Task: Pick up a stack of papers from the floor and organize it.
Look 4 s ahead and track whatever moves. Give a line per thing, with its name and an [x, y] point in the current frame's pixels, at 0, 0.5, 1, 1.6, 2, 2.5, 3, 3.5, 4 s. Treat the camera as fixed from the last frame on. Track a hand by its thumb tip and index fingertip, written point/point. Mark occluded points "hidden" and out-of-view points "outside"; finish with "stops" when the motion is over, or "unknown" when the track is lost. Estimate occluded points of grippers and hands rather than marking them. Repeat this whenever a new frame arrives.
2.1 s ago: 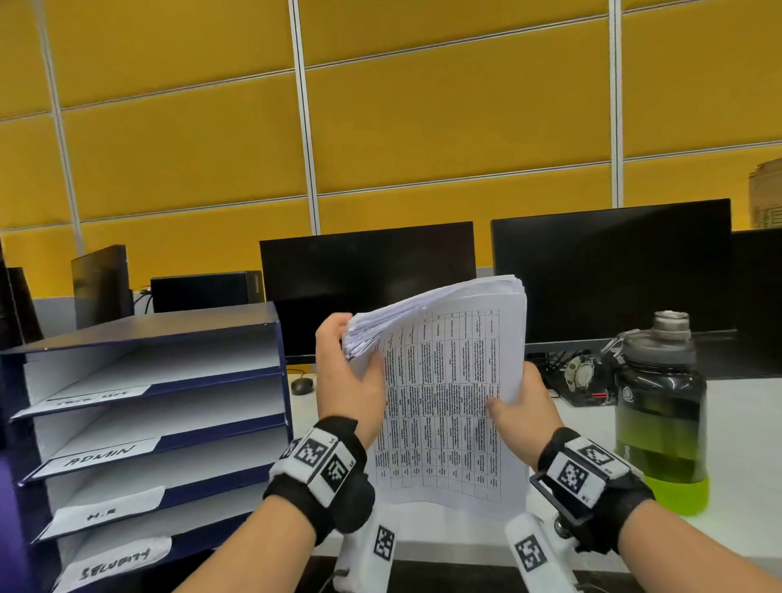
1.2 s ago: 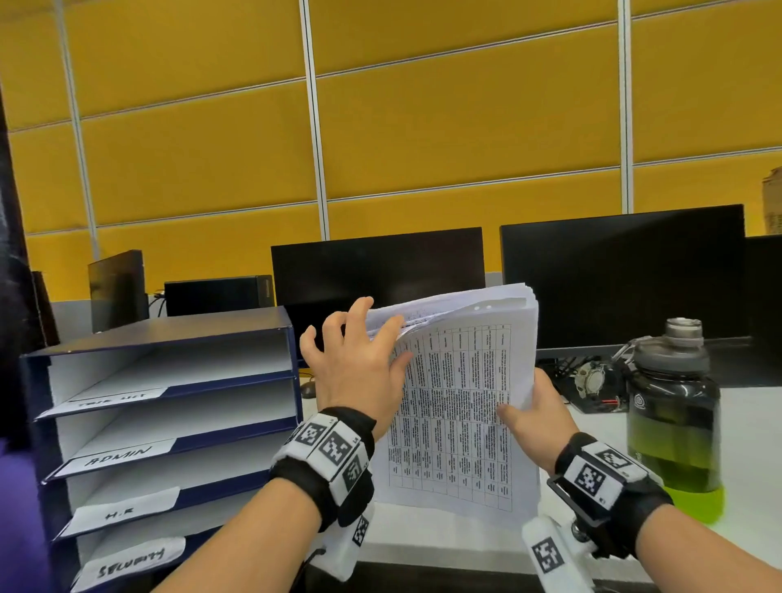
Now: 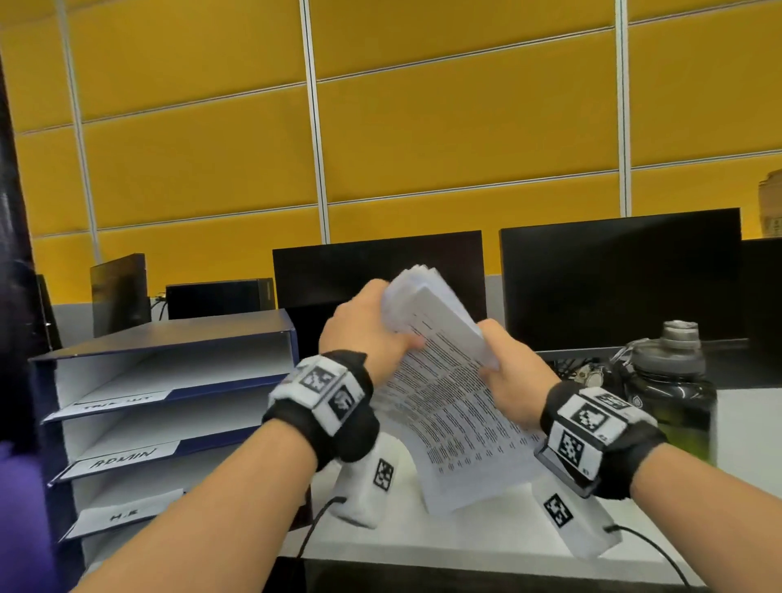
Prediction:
thick stack of printed papers: [450, 397] [433, 409] [450, 431] [449, 431] [443, 434] [457, 398] [460, 357] [465, 398] [419, 390]
left hand: [427, 337]/[403, 298] [365, 385]/[353, 371] [386, 415]/[374, 395] [372, 417]/[365, 397] [374, 421]/[367, 398] [364, 401]/[334, 392] [399, 340]/[394, 333] [406, 434]/[400, 416] [330, 451]/[325, 427]
right hand: [482, 368]/[467, 343] [531, 392]/[549, 362] [522, 416]/[535, 390] [526, 410]/[547, 381] [483, 388]/[474, 335] [509, 374]/[509, 365] [505, 381]/[511, 366] [518, 443]/[519, 415] [490, 459]/[485, 410]

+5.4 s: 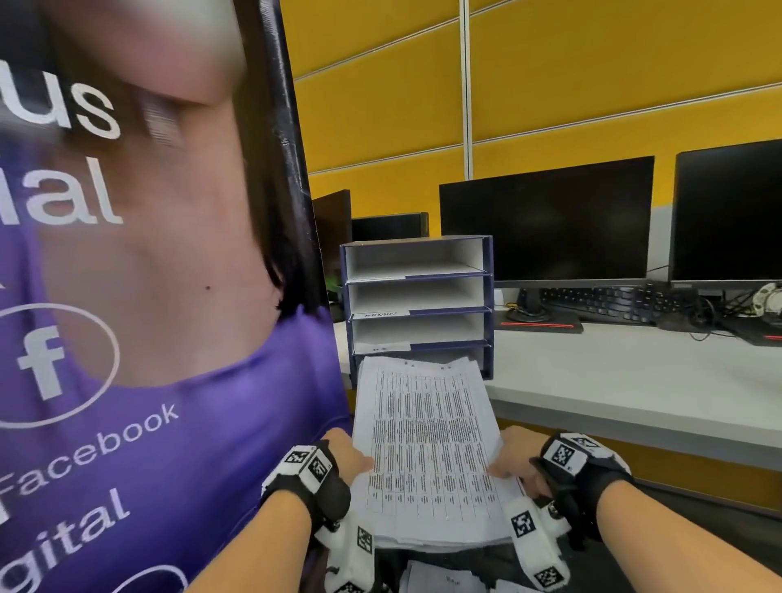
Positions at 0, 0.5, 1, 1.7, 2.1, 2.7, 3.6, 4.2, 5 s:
thick stack of printed papers: [430, 446] [429, 393] [424, 386] [422, 387] [421, 388] [420, 377] [417, 367] stops
left hand: [373, 457]/[353, 461] [381, 390]/[365, 397] [373, 379]/[359, 396] [393, 427]/[380, 376] [390, 446]/[389, 396] [388, 402]/[379, 398] [376, 369]/[378, 371] [361, 373]/[364, 371] [363, 397]/[375, 383]

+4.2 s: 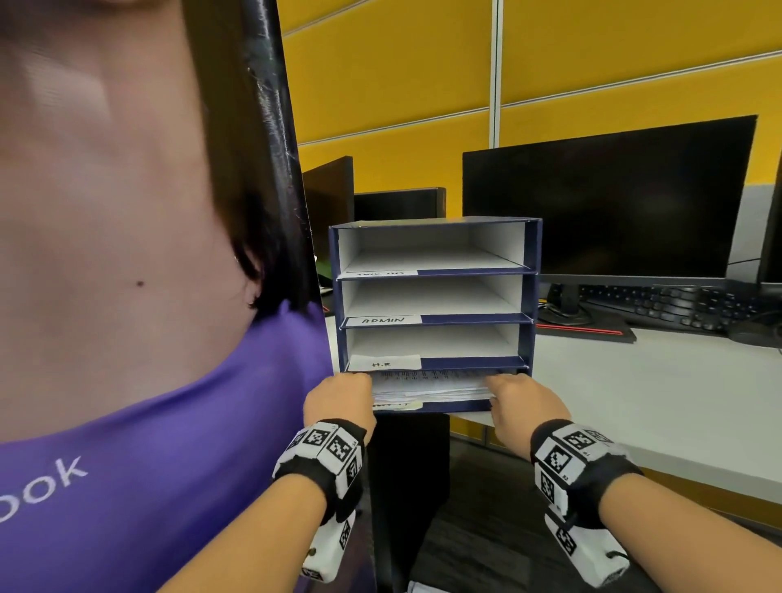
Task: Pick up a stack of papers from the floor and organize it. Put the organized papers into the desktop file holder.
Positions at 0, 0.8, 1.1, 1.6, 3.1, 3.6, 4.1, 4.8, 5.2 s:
stack of papers marked TASK LIST: hidden hidden hidden outside outside outside outside [552, 460] [647, 277]
left hand: [358, 398]/[362, 393] [359, 430]/[376, 406] [356, 423]/[371, 416] [407, 486]/[419, 454] outside outside outside [476, 426]/[460, 416] [569, 292]/[548, 276]
right hand: [494, 400]/[481, 385] [500, 422]/[491, 394] [498, 422]/[490, 393] [558, 482]/[536, 481] outside outside outside [597, 456]/[594, 421] [722, 302]/[719, 272]

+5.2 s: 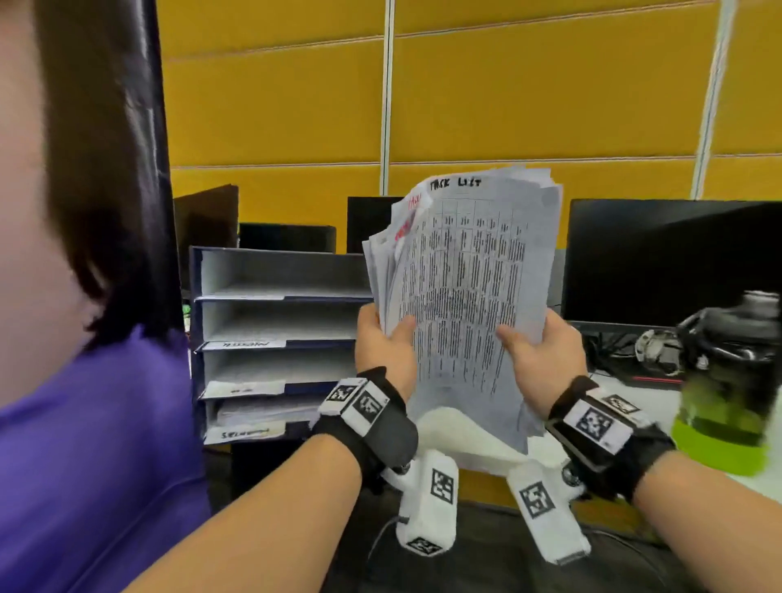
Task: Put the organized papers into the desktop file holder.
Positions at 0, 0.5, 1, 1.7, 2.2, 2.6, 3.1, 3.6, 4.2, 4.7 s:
stack of papers marked TASK LIST: [464, 306] [498, 341] [493, 341] [517, 341] [507, 309] [503, 335] [514, 342] [508, 347] [555, 336] [553, 339]
left hand: [406, 315]/[392, 302] [448, 316]/[436, 304] [453, 301]/[436, 291] [469, 286]/[455, 272] [448, 253]/[433, 246] [460, 281]/[440, 261] [451, 245]/[457, 247] [425, 252]/[428, 262] [413, 247]/[415, 249] [454, 234]/[465, 237]
right hand: [503, 323]/[502, 301] [531, 332]/[539, 308] [539, 329]/[555, 301] [568, 327]/[574, 296] [564, 286]/[575, 255] [549, 310]/[561, 286] [560, 318]/[568, 293] [559, 316]/[561, 298] [622, 313]/[623, 305] [609, 302]/[612, 283]

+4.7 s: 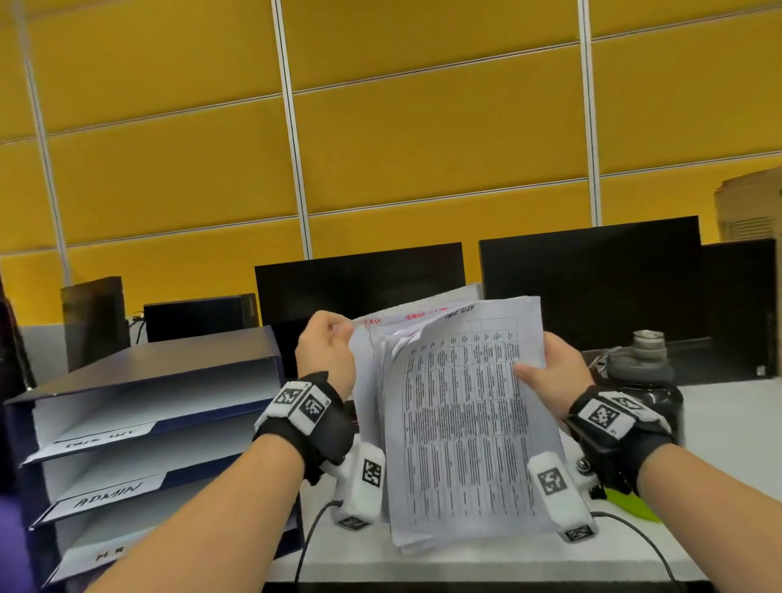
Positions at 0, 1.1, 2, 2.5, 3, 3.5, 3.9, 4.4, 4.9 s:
stack of papers marked TASK LIST: [458, 422] [445, 413] [441, 421] stops
left hand: [341, 322]/[352, 325] [396, 370]/[366, 341] [379, 363]/[365, 334] [376, 374]/[364, 357] [372, 352]/[357, 330] [376, 374]/[374, 369] [373, 374]/[370, 373] [382, 399]/[380, 391] [376, 393]/[383, 384]
right hand: [512, 365]/[512, 343] [481, 380]/[503, 328] [480, 370]/[499, 328] [476, 386]/[484, 355] [483, 404]/[487, 375] [484, 407]/[489, 377] [484, 406]/[490, 377] [481, 409]/[483, 376] [481, 377]/[474, 370]

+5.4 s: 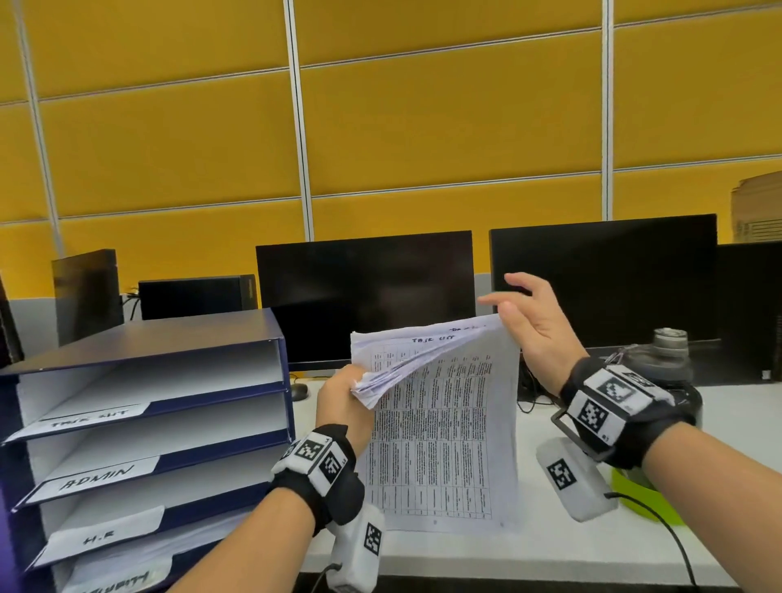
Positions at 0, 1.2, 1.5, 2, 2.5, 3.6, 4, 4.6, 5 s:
stack of papers marked TASK LIST: [437, 423] [419, 416] [400, 421] [392, 425] [452, 434] [430, 419] [432, 409] [441, 389] [441, 411]
left hand: [375, 380]/[379, 390] [350, 373]/[356, 377] [330, 386]/[334, 386] [331, 382]/[335, 380] [356, 369]/[342, 364] [377, 372]/[372, 356] [365, 363]/[359, 340] [381, 351]/[374, 340] [391, 353]/[343, 318]
right hand: [504, 305]/[478, 303] [496, 268]/[479, 279] [514, 257]/[490, 262] [501, 274]/[486, 283] [457, 328]/[453, 331] [451, 329]/[461, 291] [477, 336]/[489, 314] [477, 338]/[483, 308] [480, 354]/[508, 285]

